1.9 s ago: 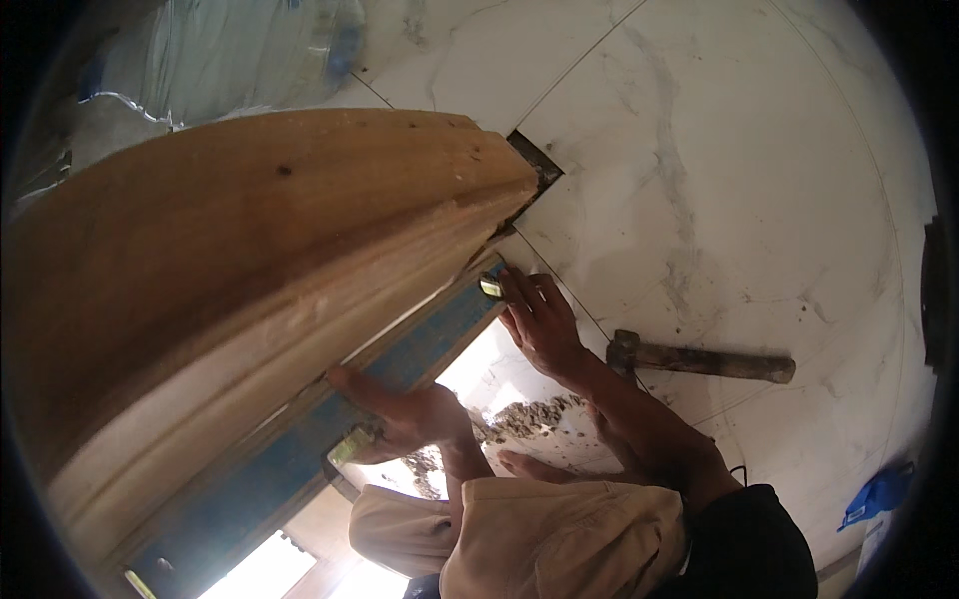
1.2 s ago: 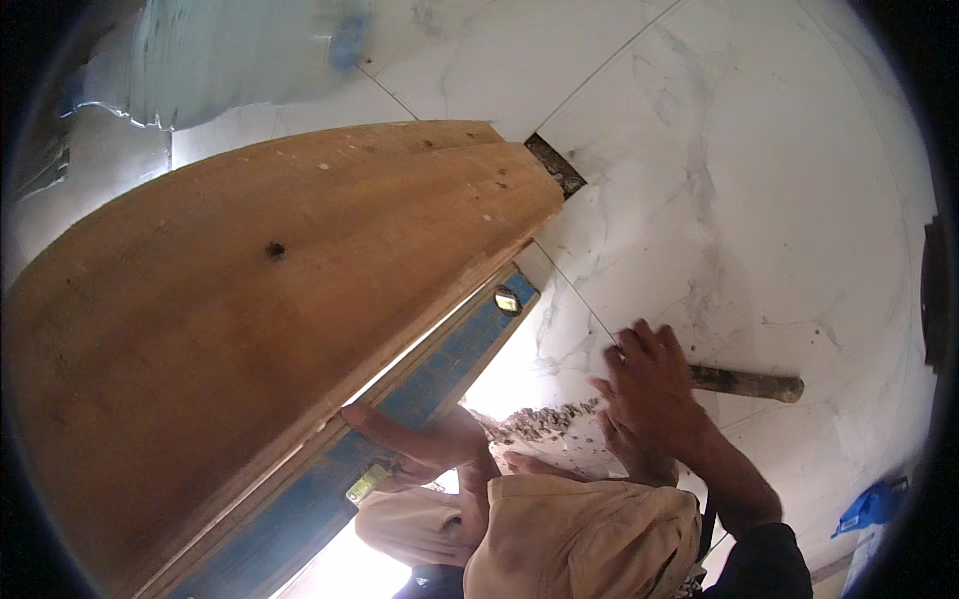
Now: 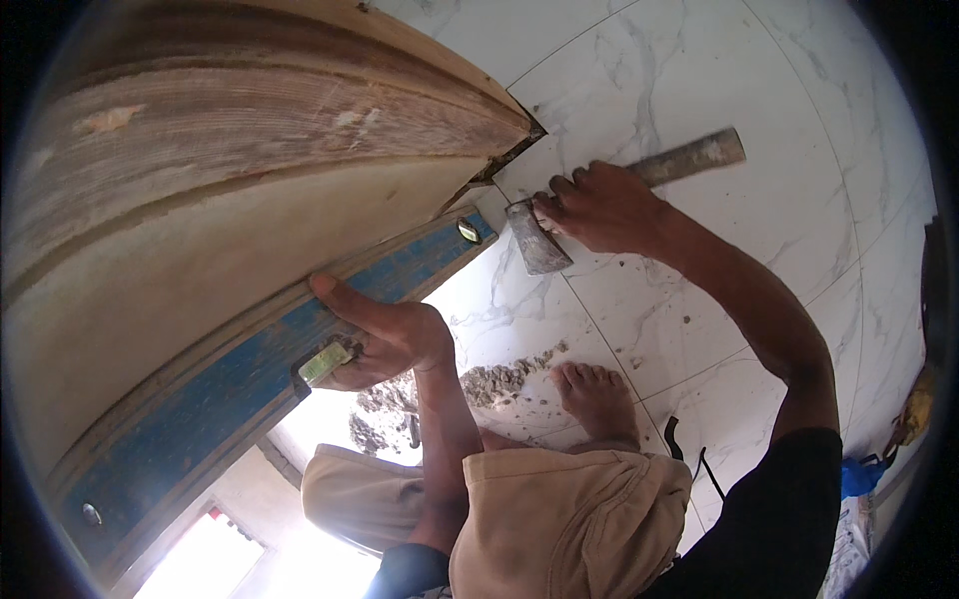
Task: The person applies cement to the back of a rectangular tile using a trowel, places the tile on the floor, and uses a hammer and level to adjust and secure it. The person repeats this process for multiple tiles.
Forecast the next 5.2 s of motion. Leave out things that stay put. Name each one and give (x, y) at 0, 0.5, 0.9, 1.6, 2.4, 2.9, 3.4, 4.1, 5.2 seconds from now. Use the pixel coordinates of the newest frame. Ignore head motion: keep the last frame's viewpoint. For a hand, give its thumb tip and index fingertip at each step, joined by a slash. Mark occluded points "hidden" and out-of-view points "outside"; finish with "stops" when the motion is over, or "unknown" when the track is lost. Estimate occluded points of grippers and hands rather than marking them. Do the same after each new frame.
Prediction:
blue spirit level: (300, 338) (303, 337) (304, 338) (310, 311) (307, 295) (303, 297) (287, 286) (280, 311) (283, 313)
hammer with worn wooden handle: (629, 180) (608, 149) (628, 174) (699, 233) (692, 240) (691, 228) (559, 346) (499, 329) (495, 335)
left hand: (339, 271)/(292, 294) (348, 272)/(300, 291) (342, 271)/(295, 295) (317, 265)/(285, 298) (323, 248)/(268, 298) (325, 247)/(268, 298) (303, 246)/(246, 312) (304, 261)/(251, 321) (304, 265)/(255, 319)
right hand: (561, 227)/(548, 197) (541, 214)/(535, 195) (575, 236)/(560, 212) (664, 280)/(647, 269) (657, 319)/(657, 265) (659, 323)/(658, 277) (605, 404)/(581, 385) (534, 387)/(516, 374) (530, 395)/(514, 379)

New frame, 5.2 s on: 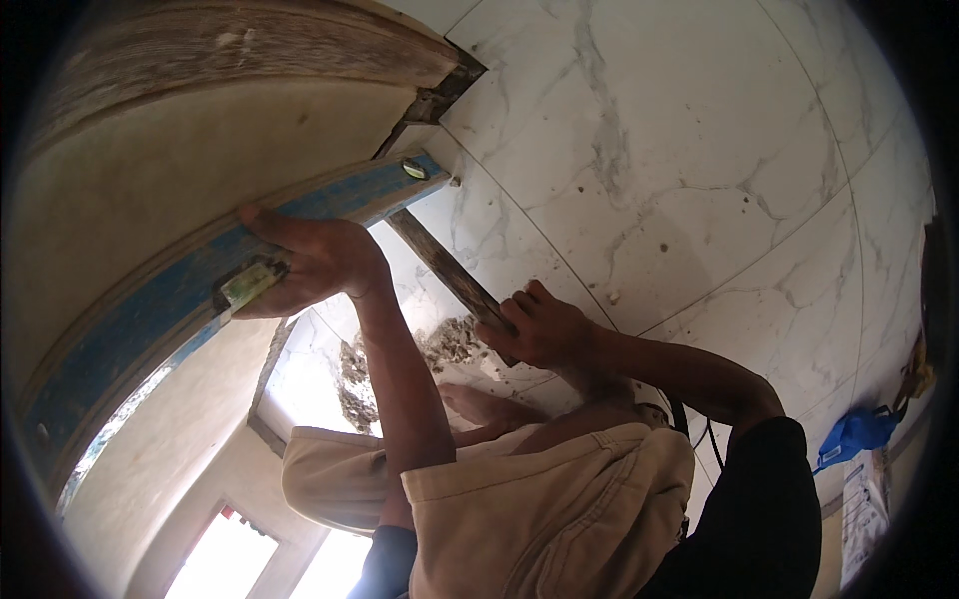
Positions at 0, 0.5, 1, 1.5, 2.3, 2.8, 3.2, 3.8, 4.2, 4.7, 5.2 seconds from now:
left hand: (241, 206)/(207, 270) (242, 207)/(210, 267) (244, 208)/(217, 259) (243, 204)/(212, 266) (244, 207)/(209, 267) (247, 205)/(208, 269) (247, 215)/(211, 281) (236, 235)/(204, 295) (238, 232)/(209, 295) stops

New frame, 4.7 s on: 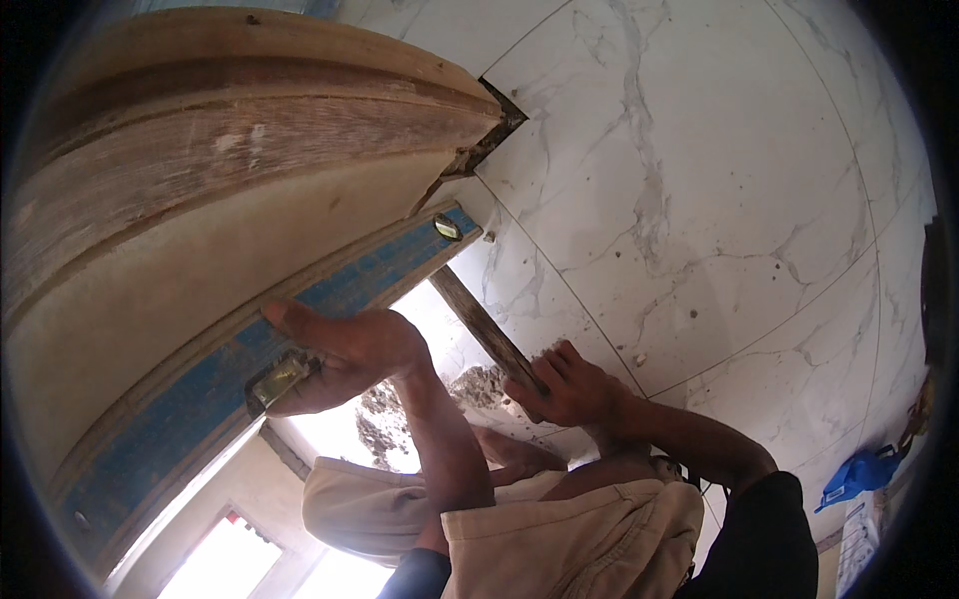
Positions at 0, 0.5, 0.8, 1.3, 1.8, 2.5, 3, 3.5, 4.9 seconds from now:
blue spirit level: (256, 355) (263, 348) (268, 433) (305, 467) (414, 375) (424, 353) (430, 343) stops
hammer with worn wooden handle: (487, 334) (488, 333) (482, 315) (507, 302) (546, 270) (579, 241) (571, 253) (524, 257) (561, 214)
left hand: (268, 307)/(237, 362) (272, 299)/(243, 357) (262, 400)/(247, 431) (284, 456)/(270, 455) (385, 380)/(387, 379) (393, 358)/(394, 390) (383, 306)/(350, 343) (403, 244)/(348, 300) (399, 254)/(344, 310)
right hand: (528, 400)/(511, 382) (526, 396)/(508, 380) (534, 388)/(512, 374) (566, 378)/(528, 359) (614, 368)/(580, 341) (664, 312)/(614, 287) (661, 318)/(609, 295) (624, 291)/(558, 299) (672, 263)/(606, 268)

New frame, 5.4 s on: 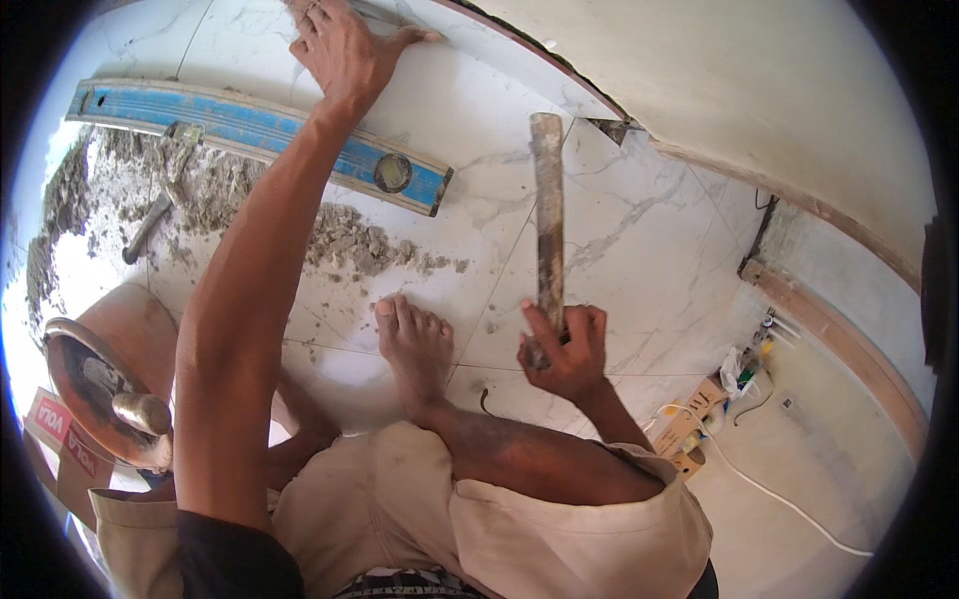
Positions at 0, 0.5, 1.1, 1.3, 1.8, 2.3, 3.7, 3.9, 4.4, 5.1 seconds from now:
hammer with worn wooden handle: (550, 240) (525, 205) (516, 220) (523, 216) (527, 208) (428, 191) (463, 172) (428, 159) (236, 137) (249, 142)
left hand: (422, 36)/outside (421, 37)/outside (422, 35)/outside (420, 35)/outside (428, 37)/outside (407, 21)/outside (471, 55)/(381, 9) (545, 85)/(427, 20) (556, 86)/(419, 9) (561, 71)/(414, 13)
right hand: (534, 335)/(527, 303) (485, 299)/(487, 278) (486, 305)/(488, 283) (488, 303)/(489, 280) (489, 300)/(490, 277) (411, 306)/(414, 280) (478, 323)/(459, 277) (469, 324)/(433, 254) (279, 299)/(246, 239) (250, 285)/(237, 227)

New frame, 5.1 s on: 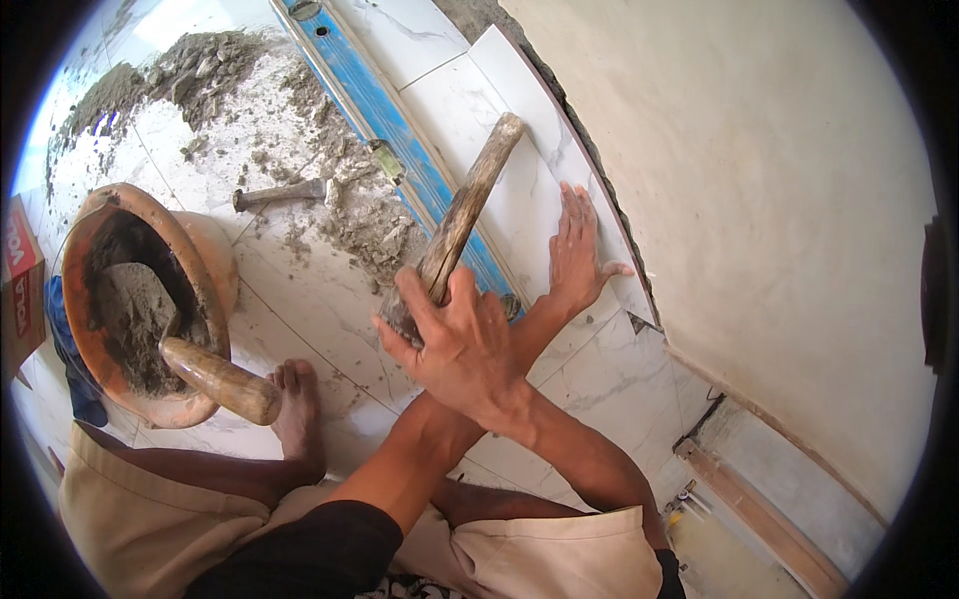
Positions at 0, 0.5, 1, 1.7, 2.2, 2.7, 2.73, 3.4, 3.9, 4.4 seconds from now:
hammer with worn wooden handle: (457, 225) (466, 234) (467, 256) (492, 267) (492, 265) (615, 389) (614, 388) (574, 381) (549, 384) (570, 388)
left hand: (633, 278)/(573, 187) (631, 276)/(571, 188) (624, 299)/(591, 223) (630, 308)/(587, 220) (613, 307)/(583, 222) (589, 235)/(551, 162) (590, 235)/(547, 158) (565, 197)/(512, 115) (472, 167)/(447, 102) (468, 180)/(439, 114)
right hand: (386, 329)/(405, 279) (396, 336)/(416, 288) (389, 354)/(413, 309) (412, 350)/(438, 309) (406, 354)/(435, 312) (590, 513)/(599, 486) (592, 511)/(599, 486) (558, 452)/(560, 438) (545, 451)/(554, 438) (563, 451)/(573, 435)

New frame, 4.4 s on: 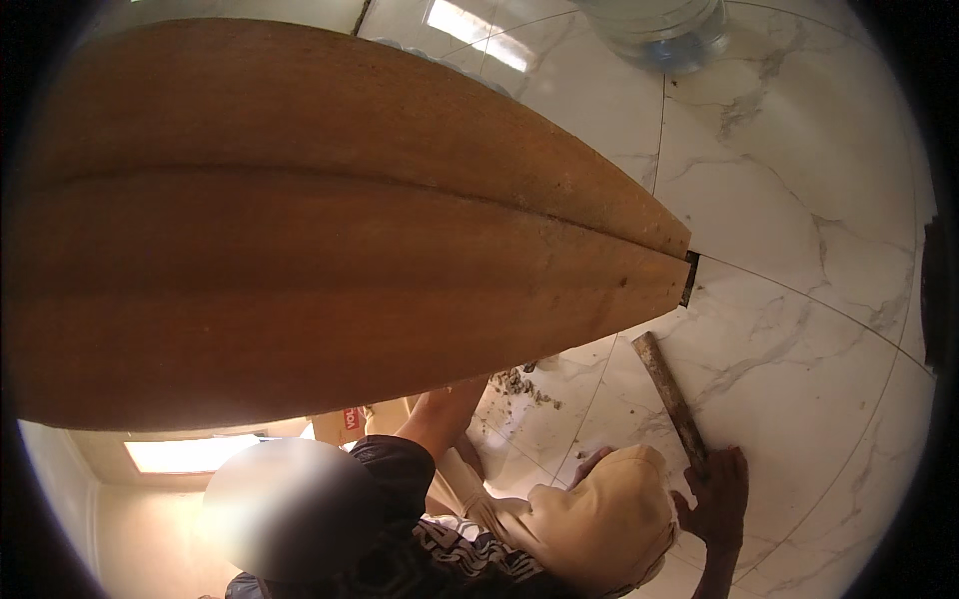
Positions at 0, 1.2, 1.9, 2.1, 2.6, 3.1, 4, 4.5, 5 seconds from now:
blue spirit level: (468, 297) (468, 297) (468, 297) (468, 305) (431, 312) stops
hammer with worn wooden handle: (676, 409) (630, 396) (485, 359) (481, 348) (515, 353) (522, 338) (530, 335) (520, 335) (535, 344)
left hand: (517, 280)/(486, 259) (557, 259)/(546, 239) (489, 254)/(435, 250) (480, 285)/(441, 279) (463, 230)/(424, 223) (482, 227)/(450, 219) stops
right hand: (683, 495)/(690, 471) (637, 471)/(658, 434) (480, 442)/(481, 390) (480, 430)/(478, 380) (507, 434)/(508, 413) (504, 414)/(508, 392) (508, 403)/(514, 387) (502, 407)/(506, 388) (513, 411)/(518, 393)

